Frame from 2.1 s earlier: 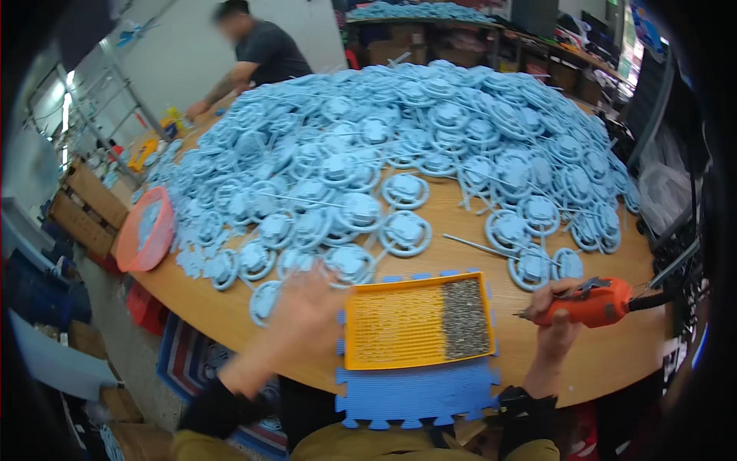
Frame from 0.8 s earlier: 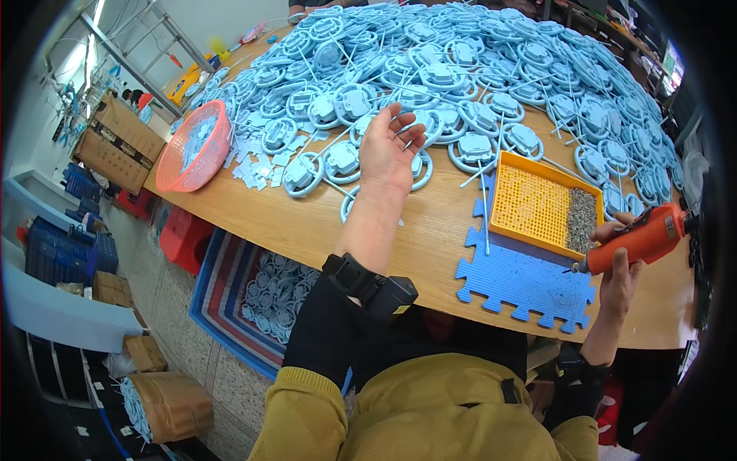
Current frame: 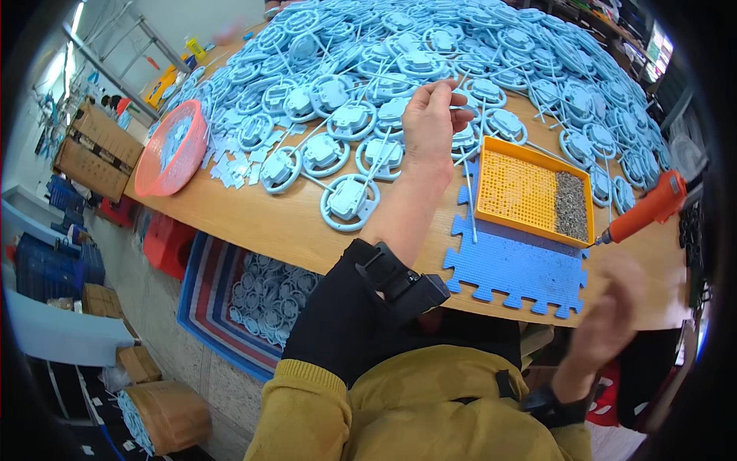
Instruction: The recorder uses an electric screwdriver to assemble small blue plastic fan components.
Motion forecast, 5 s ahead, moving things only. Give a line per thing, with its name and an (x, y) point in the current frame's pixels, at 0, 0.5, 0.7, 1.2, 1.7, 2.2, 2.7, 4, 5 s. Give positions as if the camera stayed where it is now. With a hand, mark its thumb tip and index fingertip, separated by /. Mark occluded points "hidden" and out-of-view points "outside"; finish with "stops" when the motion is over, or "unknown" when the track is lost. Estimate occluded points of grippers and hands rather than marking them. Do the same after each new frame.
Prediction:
left hand: (445, 86)/(452, 85) (450, 84)/(455, 86) (456, 81)/(462, 84) (406, 48)/(417, 49) (349, 27)/(357, 22) (399, 38)/(401, 38) (457, 85)/(445, 53) (491, 116)/(494, 110) (460, 107)/(453, 77)
right hand: (586, 305)/(609, 269) (389, 316)/(392, 301) (403, 316)/(408, 309) (401, 336)/(402, 316) (367, 357)/(355, 327) (373, 357)/(358, 334) (398, 284)/(398, 249) (390, 262)/(366, 263) (363, 289)/(381, 247)

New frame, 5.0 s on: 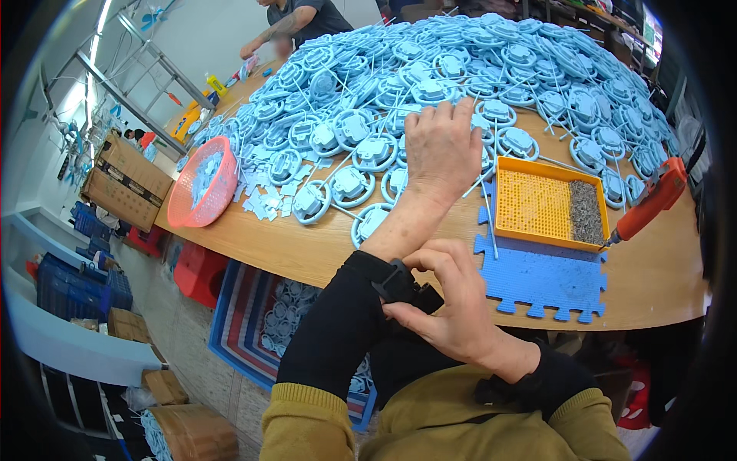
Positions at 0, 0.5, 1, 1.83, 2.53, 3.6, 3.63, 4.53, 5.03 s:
left hand: (476, 132)/(467, 104) (462, 129)/(453, 107) (454, 102)/(440, 86) (70, 260)/(72, 200) unknown
right hand: (397, 303)/(412, 263) (405, 291)/(415, 243) (423, 273)/(413, 211) (460, 262)/(450, 229) (385, 399)/(360, 371) (383, 391)/(378, 376) (381, 394)/(376, 379) (386, 388)/(376, 365) (383, 380)/(377, 359)

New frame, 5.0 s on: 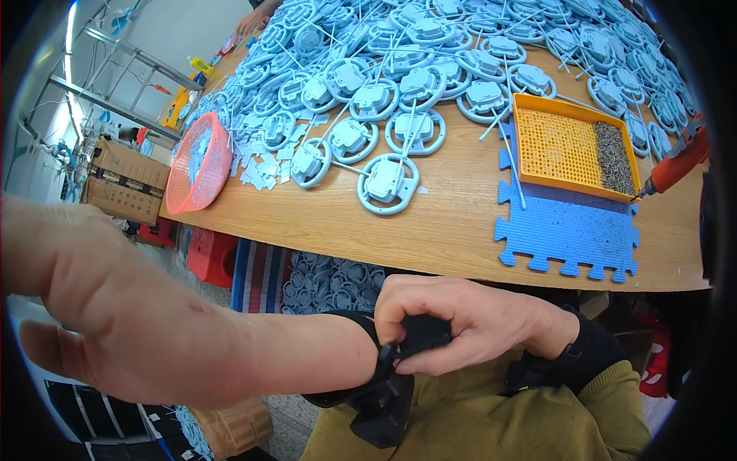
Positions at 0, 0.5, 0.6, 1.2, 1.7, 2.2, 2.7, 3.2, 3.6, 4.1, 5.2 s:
right hand: (406, 370)/(398, 346) (426, 359)/(384, 336) (428, 353)/(389, 340) (422, 353)/(400, 351) (405, 331)/(402, 325) (411, 329)/(400, 310) (398, 297)/(395, 273) (366, 297)/(366, 270) (352, 312)/(352, 301) (351, 292)/(345, 248) (333, 251)/(346, 219)

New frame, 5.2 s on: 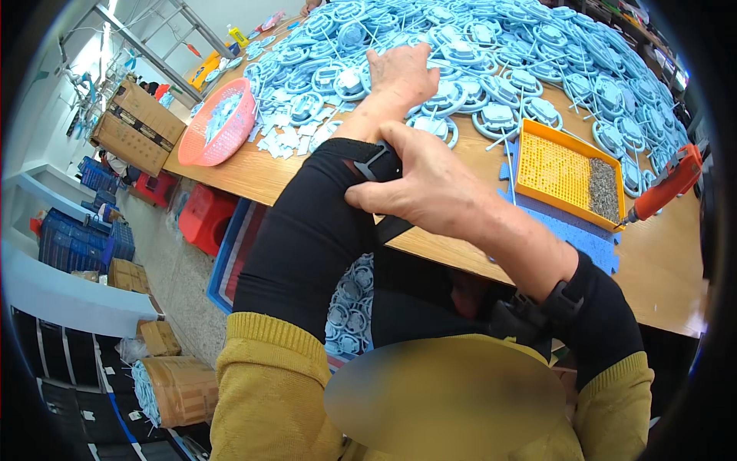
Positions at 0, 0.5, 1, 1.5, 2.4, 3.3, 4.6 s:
left hand: (436, 72)/(424, 54) (395, 49)/(384, 42) (385, 41)/(373, 36) (405, 73)/(401, 68) (395, 97)/(395, 94) (355, 46)/(349, 51) (305, 72)/(310, 71)
right hand: (357, 191)/(371, 171) (357, 173)/(369, 149) (337, 191)/(343, 159) (336, 173)/(342, 157) (339, 164)/(352, 150) (325, 223)/(291, 169) (378, 270)/(383, 259)

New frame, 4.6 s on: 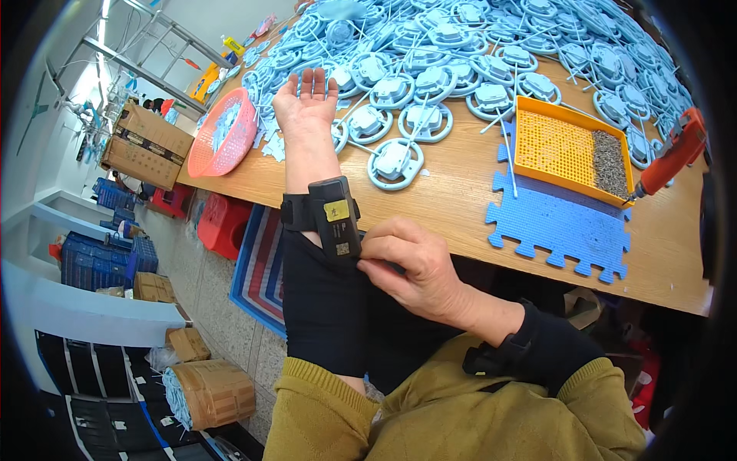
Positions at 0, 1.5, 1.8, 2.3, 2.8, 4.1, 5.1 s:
orange electric screwdriver: (670, 156) (670, 156) (670, 156) (670, 156) (682, 154) (637, 103) (638, 146)
blue plastic wheel with rod: (395, 163) (395, 163) (395, 163) (395, 163) (399, 164) (542, 215) (551, 211)
left hand: (288, 79)/(295, 77) (341, 75)/(347, 76) (330, 83)/(335, 83) (407, 144)/(402, 117) (399, 173)/(393, 140) (540, 248)/(533, 193) (554, 241)/(544, 196)
right hand: (367, 266)/(369, 256) (374, 242)/(375, 228) (412, 216)/(416, 209) (635, 225)/(637, 215) (672, 179)/(662, 143) (617, 96)/(612, 102) (618, 165)/(612, 144)

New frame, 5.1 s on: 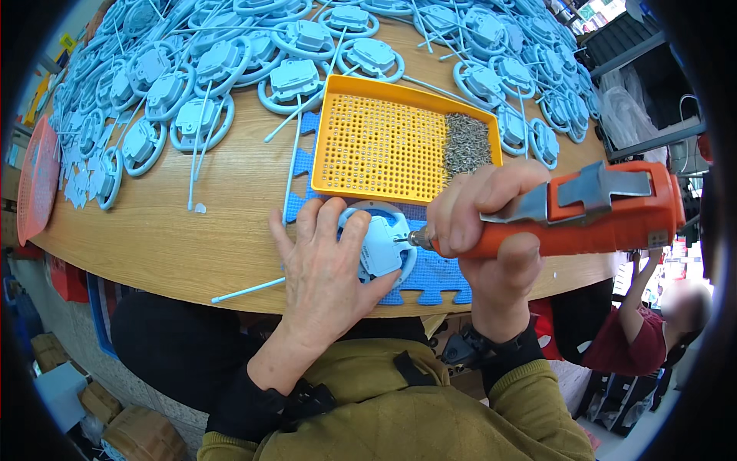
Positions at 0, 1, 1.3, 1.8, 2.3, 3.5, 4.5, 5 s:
orange electric screwdriver: (553, 212) (535, 119) (530, 116) (572, 131) (555, 153) (566, 156) (549, 182) (552, 182)
blue plastic wheel with rod: (375, 244) (212, 226) stops
blue plastic wheel with rod: (371, 59) (371, 59) (371, 59) (282, 166) (275, 191) (348, 253) (350, 247) (352, 244)
small blue plastic cover plate: hidden hidden hidden hidden (210, 169) hidden (345, 243) (348, 240)
left hand: (386, 272)/(364, 221) (288, 138)/(275, 101) (301, 110)/(285, 111) (172, 293)/(174, 285) (300, 271)/(250, 220) (316, 259)/(329, 245) (353, 281)/(349, 248) (359, 273)/(350, 253)
right hand: (502, 253)/(491, 187) (520, 89)/(502, 83) (507, 80)/(493, 84) (597, 113)/(547, 85) (618, 199)/(501, 119) (622, 176)/(544, 111) (582, 229)/(499, 158) (588, 222)/(508, 157)

